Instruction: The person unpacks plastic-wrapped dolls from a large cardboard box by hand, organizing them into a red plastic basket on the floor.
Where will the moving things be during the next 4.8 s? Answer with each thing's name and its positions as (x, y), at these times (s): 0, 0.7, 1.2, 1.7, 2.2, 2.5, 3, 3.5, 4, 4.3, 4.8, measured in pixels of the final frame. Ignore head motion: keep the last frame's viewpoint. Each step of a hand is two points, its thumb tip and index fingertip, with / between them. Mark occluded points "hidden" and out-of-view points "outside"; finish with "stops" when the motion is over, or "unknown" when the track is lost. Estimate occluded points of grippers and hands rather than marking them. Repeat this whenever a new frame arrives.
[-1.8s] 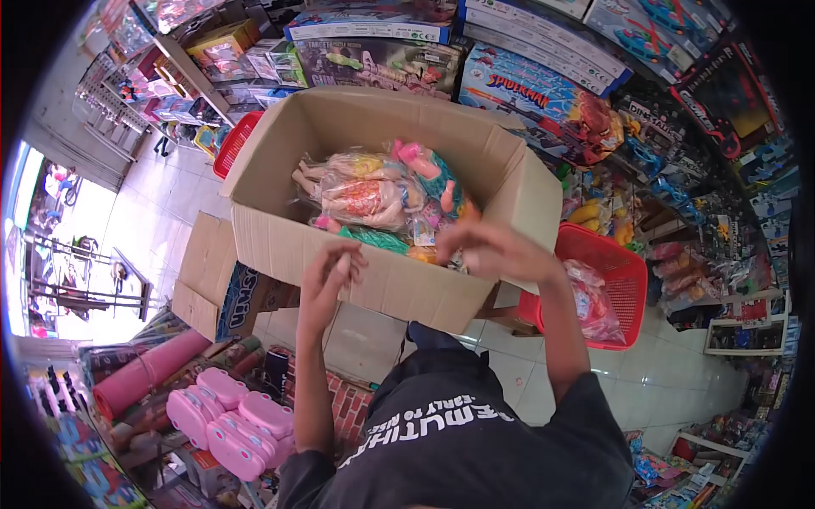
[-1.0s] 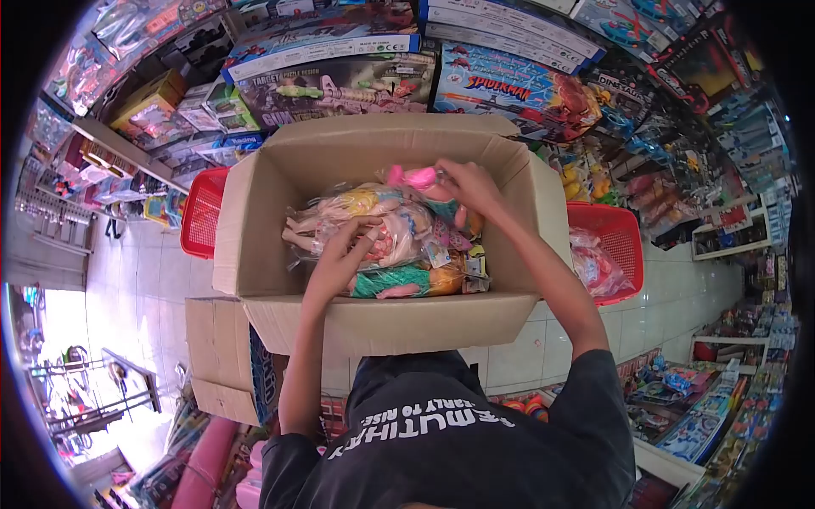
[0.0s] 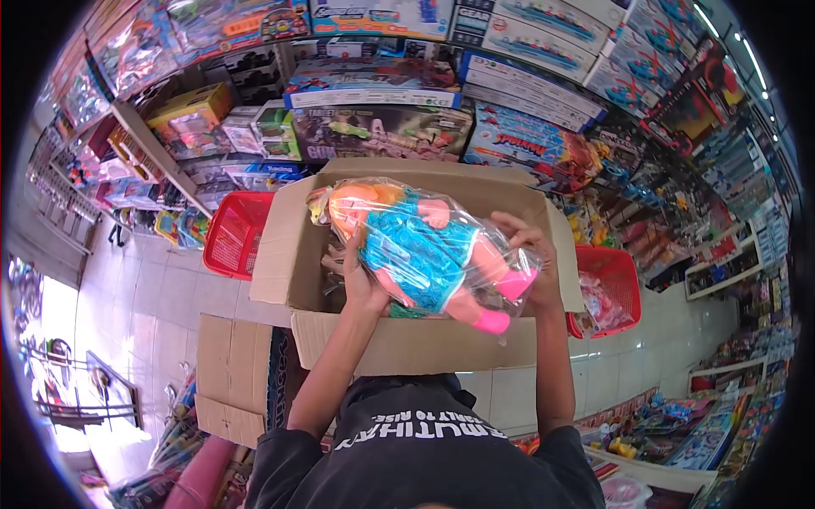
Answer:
bagged blonde doll in blue dress: (414, 248) (287, 262) (281, 275) (293, 269) (300, 266) (295, 268) (296, 257) (362, 256) (357, 261) hidden hidden
bagged baby doll in yellow skirt: (400, 237) (400, 237) (400, 237) (400, 237) (417, 238) (414, 229) (497, 210) (466, 189) (493, 163) (383, 269) (380, 283)
left hand: (356, 228)/(380, 215) (226, 262)/(242, 244) (228, 273)/(243, 257) (242, 263)/(257, 248) (247, 258)/(265, 244) (240, 260)/(257, 246) (239, 248)/(257, 230) (304, 232)/(319, 218) (304, 237)/(318, 224) (309, 244)/(333, 225) (309, 261)/(338, 241)
right hand: (508, 264)/(510, 249) (432, 254)/(424, 231) (426, 256)/(449, 240) (421, 252)/(442, 241) (446, 250)/(448, 240) (446, 228)/(447, 223) (536, 185)/(552, 194) (525, 135)/(530, 119) (524, 52)/(518, 23) (361, 199)/(341, 179) (356, 228)/(345, 206)

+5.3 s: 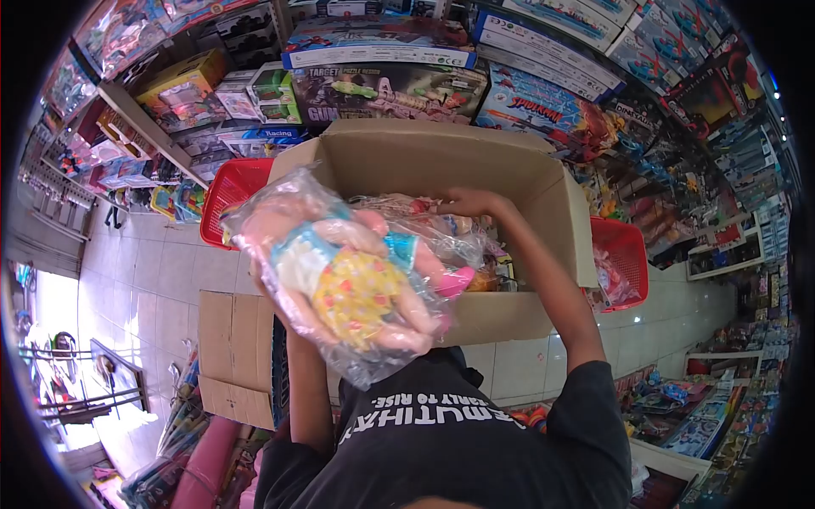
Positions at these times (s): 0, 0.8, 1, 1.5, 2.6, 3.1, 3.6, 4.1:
bagged baby doll in yellow skirt: hidden hidden hidden (338, 235) (588, 333) (615, 332) (603, 316) (626, 327)
bagged baby doll in red floral dress: hidden (437, 219) (503, 179) (424, 267) (655, 349) (682, 319) (652, 252) (607, 246)
right hand: (430, 206)/(426, 193) (454, 240)/(437, 202) (514, 216)/(506, 156) (475, 277)/(436, 259) (677, 348)/(667, 317) (686, 317)/(681, 284) (647, 263)/(644, 233) (603, 253)/(598, 238)

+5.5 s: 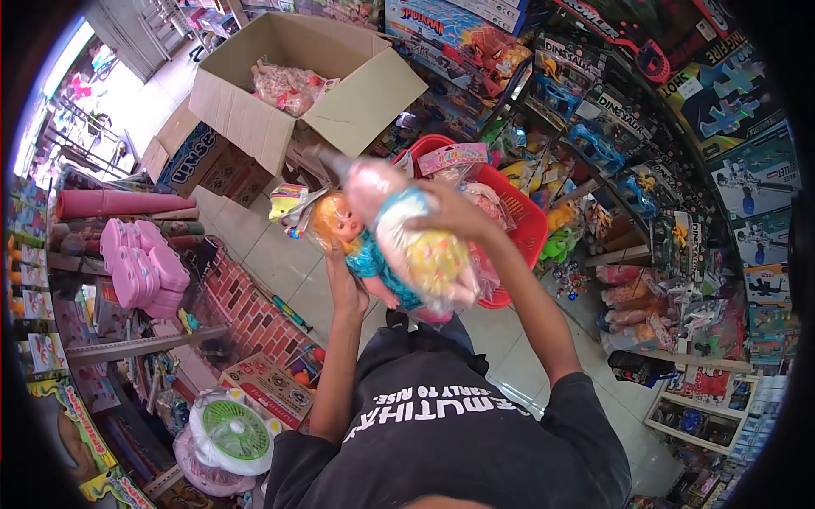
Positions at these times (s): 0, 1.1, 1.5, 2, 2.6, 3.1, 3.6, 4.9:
bagged blonde doll in blue dress: (379, 265) (363, 254) (440, 213) (472, 202) (466, 201) (480, 210) stops
bagged baby doll in yellow skirt: (418, 244) (457, 248) stops
left hand: (329, 242)/(340, 226) (297, 234)/(320, 217) (395, 188)/(410, 178) (453, 209)/(450, 206) (449, 207)/(451, 177) (435, 235)/(434, 220) (296, 297)/(295, 301) (228, 58)/(232, 53)
right hand: (408, 228)/(406, 191) (455, 234)/(457, 199) (436, 252)/(465, 190) (481, 227)/(481, 191) (473, 229)/(480, 193) (461, 271)/(460, 255) (354, 284)/(358, 283) (246, 70)/(254, 67)

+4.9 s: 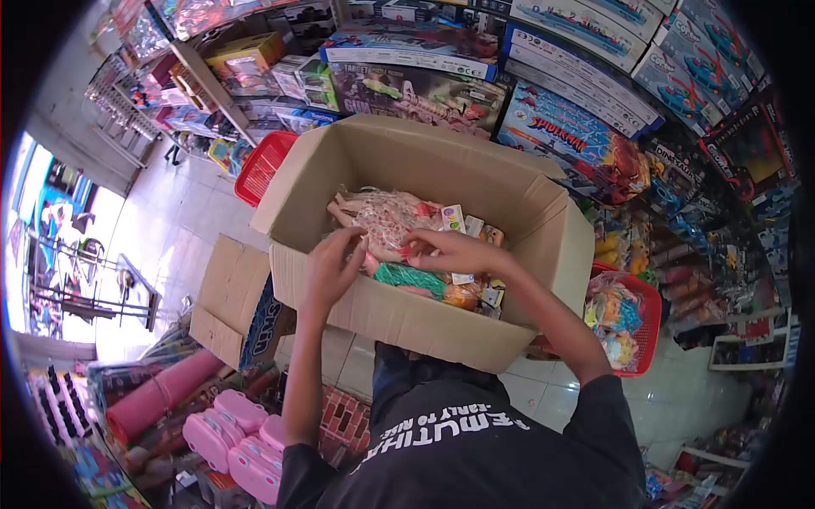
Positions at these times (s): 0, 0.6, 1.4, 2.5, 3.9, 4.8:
bagged baby doll in fruit-print dress: (385, 227) (380, 220) (385, 257) (294, 262) (356, 249) (391, 285)
bagged baby doll in fruit-print dress, white header card: (397, 204) (397, 204) hidden (395, 212) (438, 219) (351, 255)
left hand: (360, 242)/(359, 230) (348, 207)/(347, 199) (330, 198)/(363, 209) (243, 239)/(264, 224) (312, 218)/(326, 206) (276, 243)/(308, 217)
right hand: (415, 266)/(404, 246) (371, 255)/(385, 221) (424, 224)/(403, 210) (397, 243)/(395, 213) (463, 159)/(461, 148) (341, 187)/(339, 169)

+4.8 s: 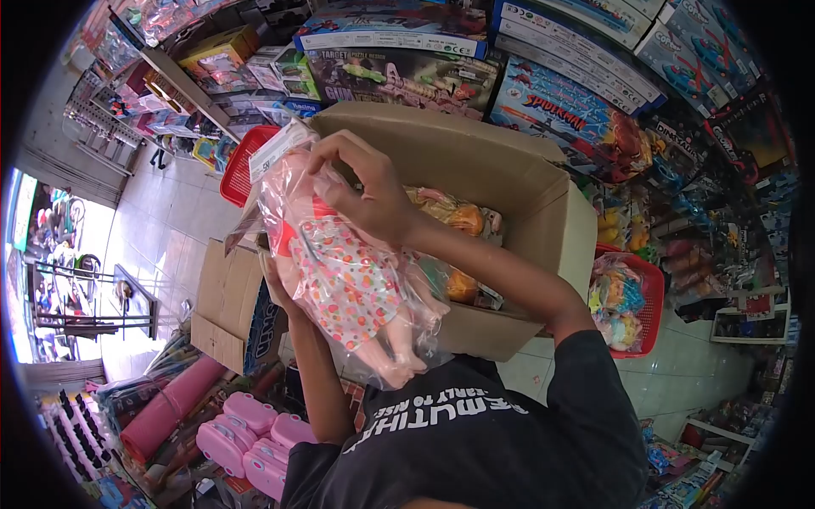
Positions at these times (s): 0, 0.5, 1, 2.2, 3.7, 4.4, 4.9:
bagged baby doll in fruit-print dress: (388, 282) (338, 282) (335, 273) (416, 269) hidden hidden (645, 400)
bagged baby doll in fruit-print dress, white header card: (341, 267) (294, 303) (291, 297) (365, 283) (473, 384) (604, 381) (623, 429)
bagged blonde doll in green dress: (433, 274) (433, 274) (402, 267) (484, 252) (570, 425) (674, 372) (677, 328)
left hand: (263, 255)/(294, 221) (285, 256)/(286, 233) (275, 245)/(285, 218) (298, 263)/(332, 230) (421, 370)/(453, 345) (592, 371)/(607, 351) (635, 407)/(647, 376)
right hand: (323, 196)/(318, 175) (410, 256)/(411, 241) (401, 286)/(403, 260) (517, 226)/(512, 228) (559, 418)/(572, 346) (672, 377)/(668, 329) (683, 332)/(679, 300)

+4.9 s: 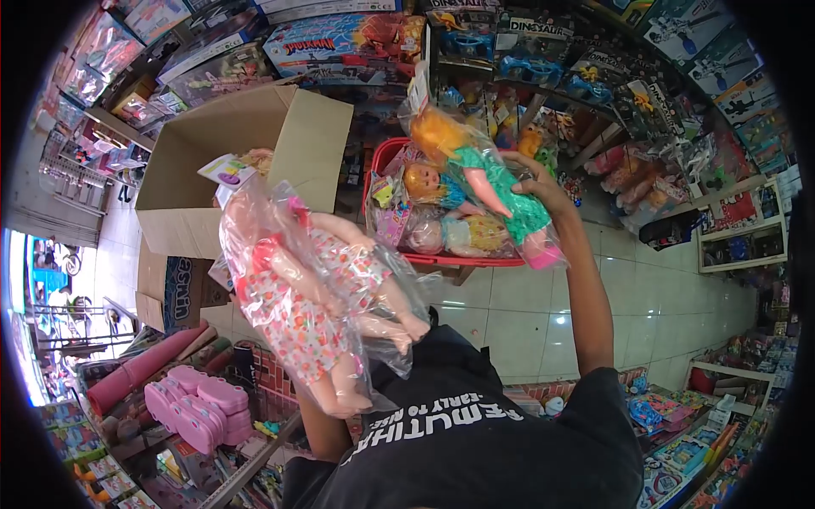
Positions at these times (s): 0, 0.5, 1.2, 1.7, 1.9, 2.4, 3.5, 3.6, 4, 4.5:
bagged baby doll in fruit-print dress: (346, 267) (350, 267) (362, 249) (368, 240) (373, 257) (351, 272) (461, 225) stops
bagged baby doll in fruit-print dress, white header card: (295, 303) (304, 312) (387, 260) (423, 245) (473, 199) (464, 193) (487, 190) stops
bagged blonde doll in green dress: (494, 188) (450, 167) (464, 158) stops
left hand: (270, 255)/(329, 226) (285, 265)/(326, 230) (316, 269)/(344, 230) (354, 239)/(360, 221) (326, 251)/(322, 235) (302, 276)/(299, 258) (440, 272)/(434, 230) (450, 263)/(453, 223) (449, 249)/(452, 214) (445, 239)/(441, 205)
right hand: (514, 193)/(495, 155) (466, 163)/(453, 151) (425, 232)/(425, 187) (444, 247)/(441, 201) (494, 206)/(489, 160) (476, 187)/(463, 167) (494, 249)/(477, 213) (488, 232)/(473, 208) (474, 218)/(461, 203) (480, 233)/(488, 207)

